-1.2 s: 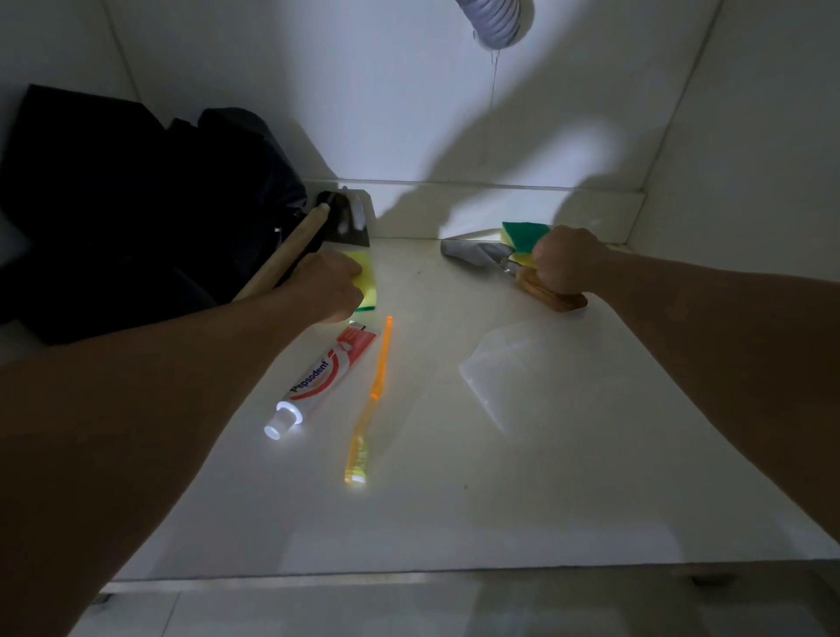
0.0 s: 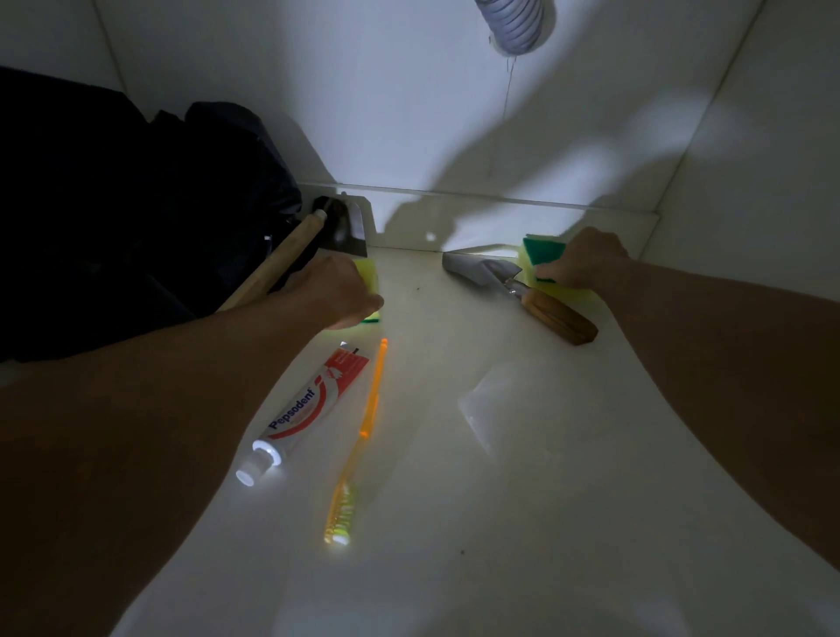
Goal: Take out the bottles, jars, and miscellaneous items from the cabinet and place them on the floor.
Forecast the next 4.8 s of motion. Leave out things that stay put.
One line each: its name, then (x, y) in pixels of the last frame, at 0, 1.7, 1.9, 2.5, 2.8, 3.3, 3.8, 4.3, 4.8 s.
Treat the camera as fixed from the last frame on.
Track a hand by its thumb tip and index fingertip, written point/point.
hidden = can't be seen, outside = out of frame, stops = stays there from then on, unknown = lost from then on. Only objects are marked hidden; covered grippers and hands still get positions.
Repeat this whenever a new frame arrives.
green and yellow sponge: (367, 289) hidden (307, 272) (49, 576) outside outside outside outside outside
green and yellow sponge: (546, 257) (533, 254) (462, 309) (261, 605) outside outside outside outside outside
right hand: (537, 271)/(575, 252) (511, 283)/(539, 260) (407, 362)/(449, 259) outside/(223, 554) outside outside outside outside outside

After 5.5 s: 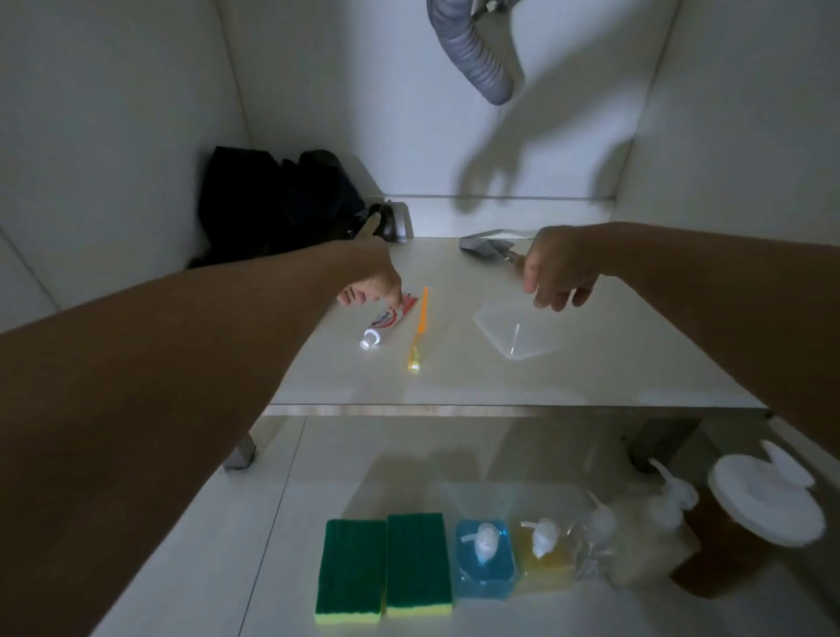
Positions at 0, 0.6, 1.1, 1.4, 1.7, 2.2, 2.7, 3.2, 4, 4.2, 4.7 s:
red and white toothpaste tube: (388, 320) (388, 320) (395, 320) (385, 321) (359, 326) (347, 316) (358, 357) (397, 547) outside outside outside
orange toothbrush: (420, 328) (420, 328) (409, 325) (405, 330) (410, 332) (423, 327) (450, 358) (473, 557) outside outside outside
left hand: (402, 302)/(388, 294) (422, 323)/(399, 305) (425, 321)/(395, 308) (400, 330)/(387, 315) (362, 343)/(353, 326) (346, 326)/(342, 307) (367, 334)/(353, 329) (409, 534)/(397, 530) outside outside (452, 613)/(434, 610)
right hand: (540, 304)/(534, 295) (513, 262)/(497, 261) (507, 274)/(490, 269) (435, 312)/(417, 314) (428, 318)/(418, 320) (452, 321)/(437, 325) (458, 377)/(452, 372) (443, 588)/(460, 579) outside outside (514, 594)/(521, 586)

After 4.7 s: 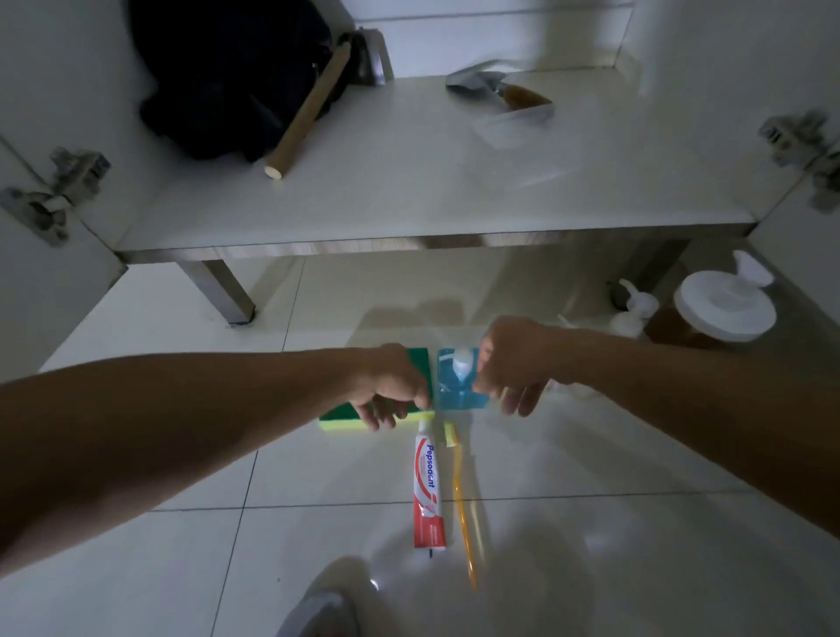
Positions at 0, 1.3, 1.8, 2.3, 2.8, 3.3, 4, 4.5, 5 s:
clear plastic box: (518, 142) (514, 121) (516, 164) (516, 175) (579, 288) (556, 457) (541, 451) stops
left hand: (428, 407)/(413, 406) (477, 69)/(455, 104) (477, 112)/(441, 132) (482, 163)/(470, 153) (518, 270)/(505, 276) (508, 427)/(498, 441) (508, 452)/(483, 447) (532, 213)/(497, 232) (440, 105)/(406, 104)
right hand: (479, 389)/(488, 386) (572, 123)/(568, 110) (571, 146)/(584, 139) (547, 152)/(559, 158) (629, 259)/(636, 263) (602, 452)/(620, 460) (582, 425)/(606, 423) (596, 184)/(610, 188) (539, 85)/(546, 90)

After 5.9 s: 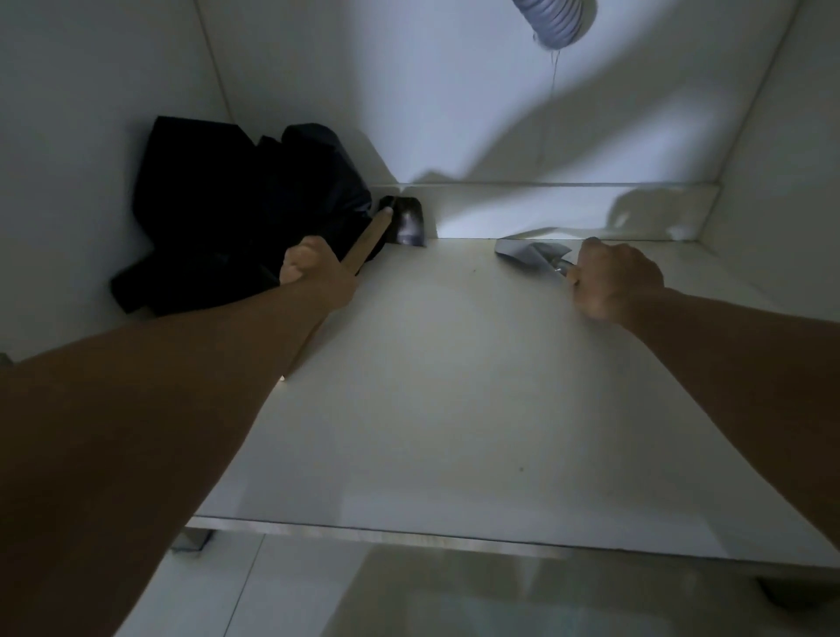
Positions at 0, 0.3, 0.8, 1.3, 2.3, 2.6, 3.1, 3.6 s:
small hoe with long wooden handle: (349, 265) (375, 261) (339, 241) (45, 495) outside outside outside outside
metal trowel with wooden handle: (562, 267) (555, 273) (529, 264) (386, 465) outside outside outside outside
left hand: (345, 274)/(309, 256) (372, 266)/(354, 259) (348, 242)/(315, 234) (110, 444)/(84, 449) outside outside outside outside
right hand: (580, 274)/(591, 261) (550, 281)/(571, 283) (511, 279)/(521, 272) (322, 566)/(372, 484) outside outside outside outside

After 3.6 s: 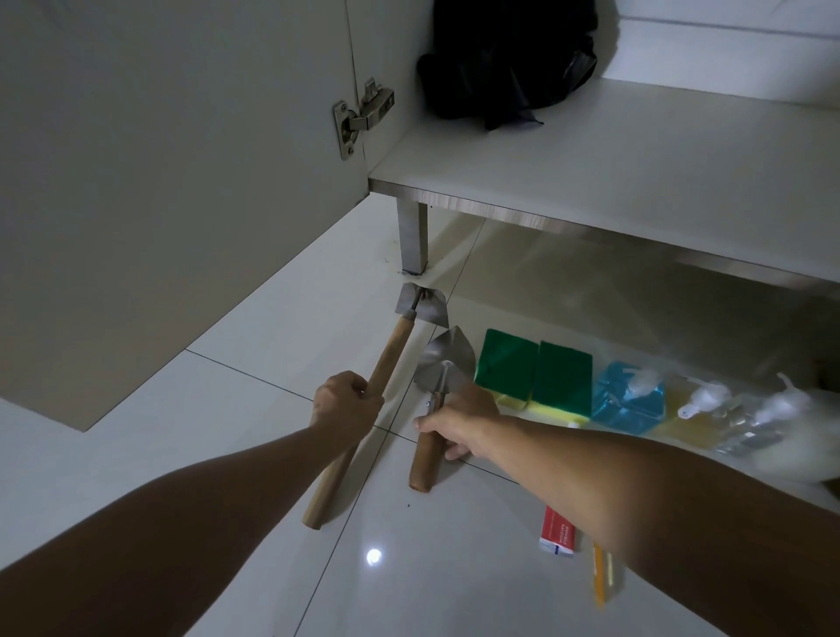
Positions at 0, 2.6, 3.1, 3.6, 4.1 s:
small hoe with long wooden handle: (369, 398) (383, 362) stops
metal trowel with wooden handle: (437, 401) (442, 380) stops
crumpled black plastic bag: (509, 55) (521, 27) (509, 52) (495, 70) (499, 50)
left hand: (374, 392)/(368, 389) (526, 66)/(446, 19) (501, 107)/(459, 57) (480, 100)/(465, 70) (501, 80)/(481, 33)
right hand: (410, 427)/(432, 415) (574, 52)/(591, 43) (535, 67)/outside (519, 86)/(519, 51) (549, 70)/(527, 52)

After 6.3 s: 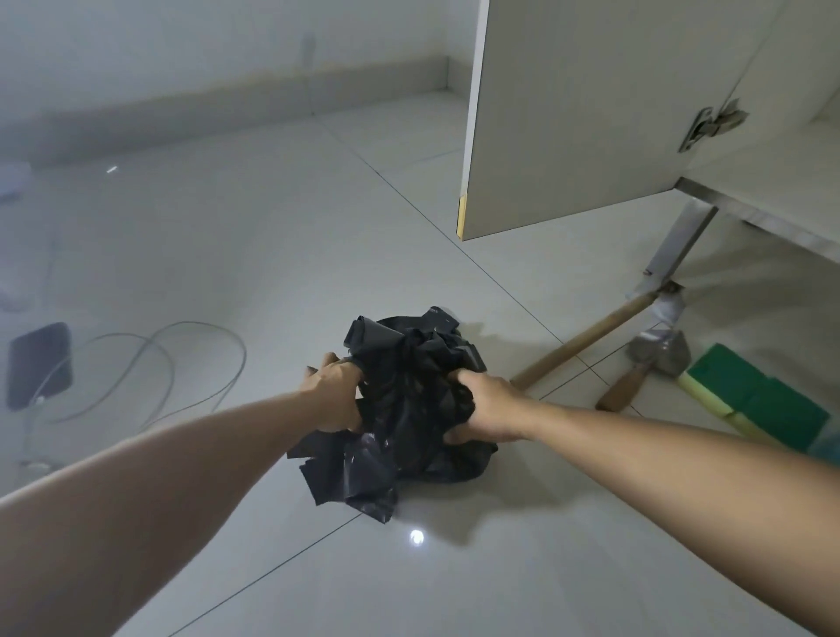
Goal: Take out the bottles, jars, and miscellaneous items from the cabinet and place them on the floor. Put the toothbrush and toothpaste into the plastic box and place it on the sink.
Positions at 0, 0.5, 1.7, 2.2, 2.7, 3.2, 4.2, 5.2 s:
crumpled black plastic bag: (400, 410) (405, 414) (399, 424) (398, 433) (402, 435) (412, 437) (412, 437) hidden
left hand: (354, 423)/(360, 390) (359, 391)/(372, 401) (363, 369)/(382, 338) (408, 339)/(387, 339) (436, 316)/(413, 308) (513, 293)/(495, 305) outside outside
right hand: (438, 439)/(442, 381) (454, 423)/(452, 404) (463, 388)/(474, 377) (469, 360)/(481, 340) (486, 328)/(498, 339) (542, 296)/(543, 314) outside unknown

